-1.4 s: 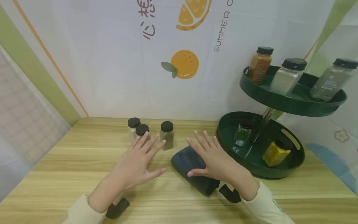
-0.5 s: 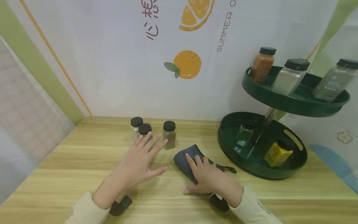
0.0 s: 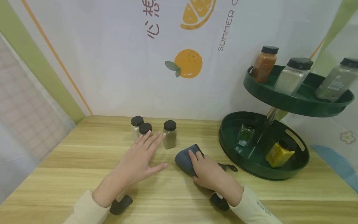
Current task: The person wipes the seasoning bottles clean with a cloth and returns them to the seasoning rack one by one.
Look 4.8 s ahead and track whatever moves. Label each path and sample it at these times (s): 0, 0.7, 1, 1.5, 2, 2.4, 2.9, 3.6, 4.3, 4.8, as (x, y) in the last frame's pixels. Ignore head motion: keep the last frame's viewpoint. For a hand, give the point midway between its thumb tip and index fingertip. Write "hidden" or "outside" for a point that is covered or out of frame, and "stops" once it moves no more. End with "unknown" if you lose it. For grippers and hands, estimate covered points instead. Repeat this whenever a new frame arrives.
dark blue cloth: (187, 159) (189, 159) (192, 158) (198, 155) (198, 156) (206, 151) (205, 140) (188, 149) (206, 140) (193, 148)
black-capped bottle of brown seasoning: (170, 134) (170, 134) (170, 134) (170, 134) (170, 135) (170, 142) (176, 155) (177, 164) (183, 159) (179, 162)
left hand: (163, 150) (164, 135) (164, 136) (167, 134) (169, 136) (168, 139) (172, 152) (182, 161) (182, 166) (182, 165)
right hand: (188, 165) (191, 163) (193, 162) (196, 158) (196, 159) (202, 148) (199, 135) (187, 151) (205, 143) (191, 150)

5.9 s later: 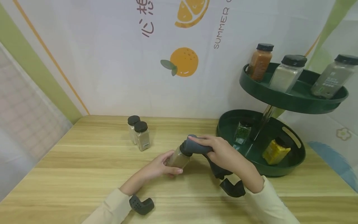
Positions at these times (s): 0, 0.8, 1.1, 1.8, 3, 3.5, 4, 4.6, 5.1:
dark blue cloth: (198, 147) (190, 147) (198, 144) (188, 148) (204, 135) (194, 148) (202, 147) (187, 144) (189, 147)
right hand: (198, 144) (191, 146) (199, 144) (190, 147) (205, 136) (196, 148) (204, 147) (188, 145) (189, 147)

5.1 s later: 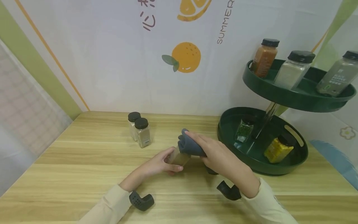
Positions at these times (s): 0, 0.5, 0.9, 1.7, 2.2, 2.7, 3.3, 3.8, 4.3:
dark blue cloth: (191, 145) (196, 146) (203, 142) (189, 147) (195, 148) (206, 142) (190, 148) (195, 147) (205, 145)
right hand: (191, 145) (197, 144) (203, 141) (192, 146) (197, 146) (205, 141) (192, 148) (196, 146) (206, 144)

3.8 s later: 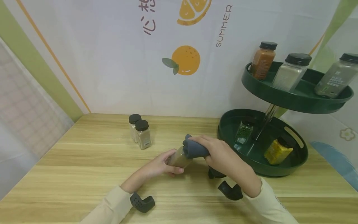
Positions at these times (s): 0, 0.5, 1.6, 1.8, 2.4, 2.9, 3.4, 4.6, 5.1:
dark blue cloth: (195, 148) (205, 146) (197, 150) (200, 150) (204, 140) (190, 150) (195, 148) (177, 151) (192, 144)
black-capped bottle of brown seasoning: (179, 159) (182, 157) (179, 157) (180, 156) (181, 157) (175, 159) (177, 153) (172, 162) (173, 150)
left hand: (181, 164) (181, 164) (181, 163) (180, 162) (180, 163) (180, 162) (177, 157) (184, 159) (178, 153)
right hand: (196, 147) (206, 146) (197, 149) (200, 148) (205, 141) (191, 150) (196, 148) (178, 150) (191, 147)

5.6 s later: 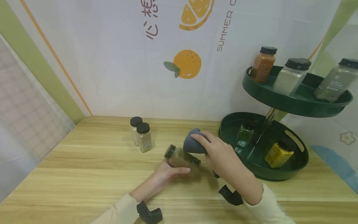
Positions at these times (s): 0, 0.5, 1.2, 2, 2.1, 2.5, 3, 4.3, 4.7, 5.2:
dark blue cloth: (194, 142) (188, 154) (200, 143) (200, 155) (203, 156) (200, 145) (187, 156) (185, 159) (196, 158) (209, 145)
black-capped bottle of brown seasoning: (182, 159) (178, 159) (181, 158) (177, 156) (177, 156) (179, 158) (174, 159) (175, 162) (177, 159) (181, 159)
right hand: (196, 145) (190, 155) (200, 146) (198, 156) (201, 157) (200, 146) (188, 158) (185, 157) (198, 157) (208, 145)

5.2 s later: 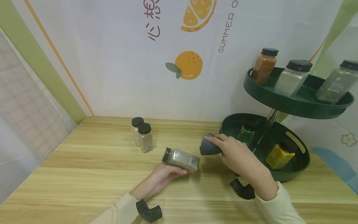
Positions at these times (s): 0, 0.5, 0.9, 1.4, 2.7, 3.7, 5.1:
dark blue cloth: (210, 146) (185, 157) (195, 157) (212, 151) (198, 157) (186, 158) (188, 160)
black-capped bottle of brown seasoning: (182, 160) (173, 158) (177, 155) (176, 154) (179, 158) (175, 159) (176, 163)
left hand: (182, 164) (183, 159) (182, 157) (177, 152) (181, 162) (182, 159) (181, 165)
right hand: (209, 146) (185, 158) (196, 159) (211, 148) (199, 156) (186, 159) (188, 159)

